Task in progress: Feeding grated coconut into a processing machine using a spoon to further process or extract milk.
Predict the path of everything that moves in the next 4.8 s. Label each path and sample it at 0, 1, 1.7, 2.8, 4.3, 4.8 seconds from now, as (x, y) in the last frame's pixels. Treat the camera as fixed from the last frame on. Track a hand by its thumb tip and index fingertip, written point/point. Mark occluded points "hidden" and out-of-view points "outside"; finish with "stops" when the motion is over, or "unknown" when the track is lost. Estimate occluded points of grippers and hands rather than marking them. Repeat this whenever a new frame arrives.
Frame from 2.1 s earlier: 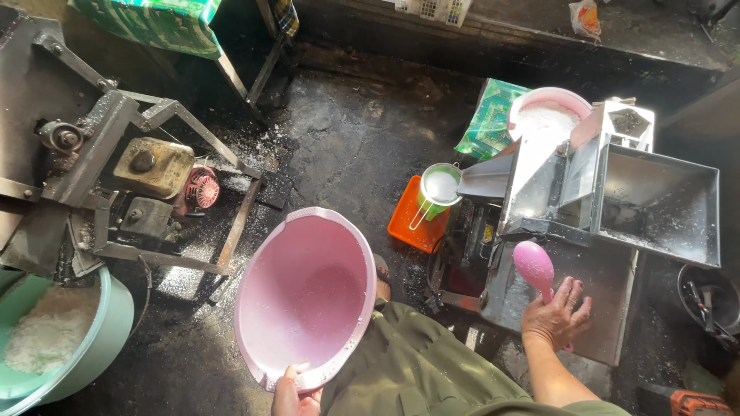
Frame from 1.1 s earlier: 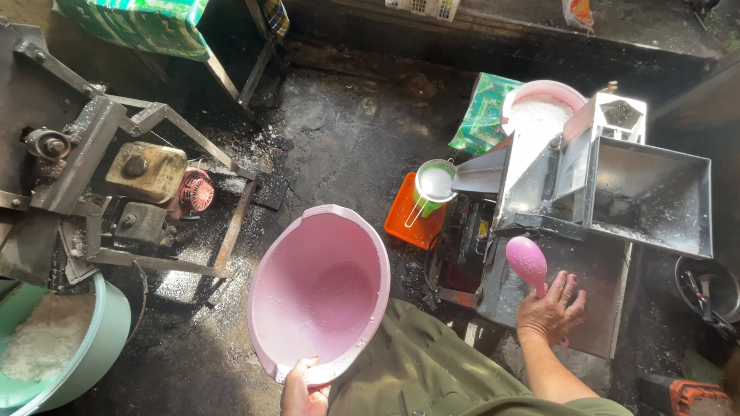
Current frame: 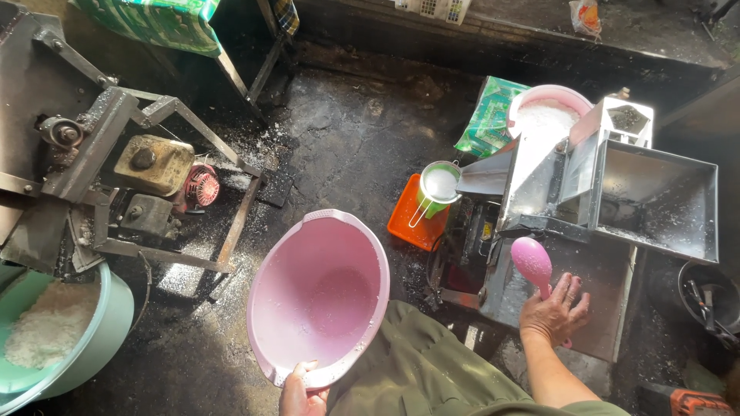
pink plastic basin: (318, 298) (325, 299) (325, 299) (372, 277) hidden hidden
pink plastic spoon: (539, 276) (539, 277) (537, 276) (544, 302) (670, 210) (668, 217)
left hand: (314, 365)/(319, 365) (320, 365)/(321, 369) (323, 368)/(323, 370) (374, 338)/(381, 343) unknown
right hand: (541, 292)/(569, 274) (541, 292)/(570, 274) (540, 291)/(569, 273) (551, 312)/(552, 283) (682, 220)/(659, 208) (684, 226)/(657, 215)

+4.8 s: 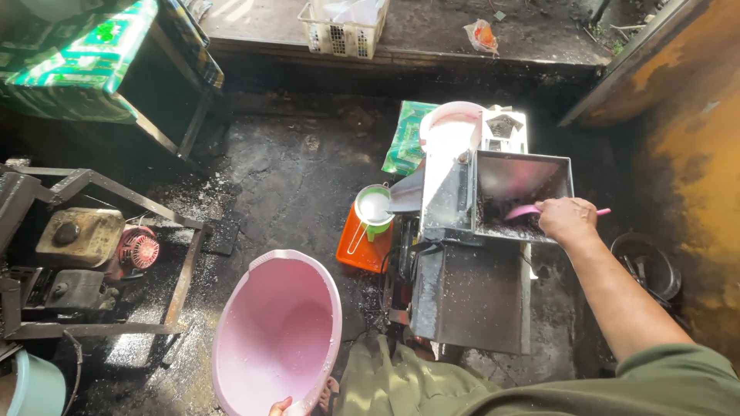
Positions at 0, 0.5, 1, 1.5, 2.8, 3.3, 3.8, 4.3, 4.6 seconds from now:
pink plastic basin: hidden (278, 350) (259, 346) (227, 343) (196, 392) (198, 386) (199, 377) (208, 380) (207, 384)
pink plastic spoon: (541, 209) (550, 204) (550, 222) (478, 260) (442, 287) stops
right hand: (552, 215)/(535, 209) (565, 221)/(555, 206) (559, 247)/(560, 219) (483, 277)/(482, 264) (448, 298)/(460, 273) stops

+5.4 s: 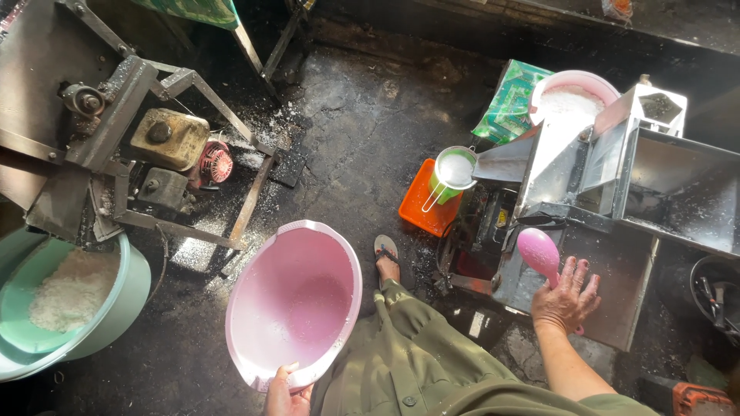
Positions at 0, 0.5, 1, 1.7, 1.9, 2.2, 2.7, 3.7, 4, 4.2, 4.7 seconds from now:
pink plastic basin: (294, 305) (300, 302) (302, 302) (303, 299) (305, 300) (306, 301) (308, 297) (307, 297) (307, 297) (306, 293) (301, 250)
left hand: (295, 364)/(295, 367) (300, 362)/(299, 364) (302, 362)/(301, 363) (303, 359)/(303, 360) (303, 363)/(307, 358) (305, 360)/(305, 361) (307, 353)/(304, 355) (309, 366)/(308, 352) (315, 380)/(307, 355) (303, 354)/(306, 350) (296, 295)/(293, 297)

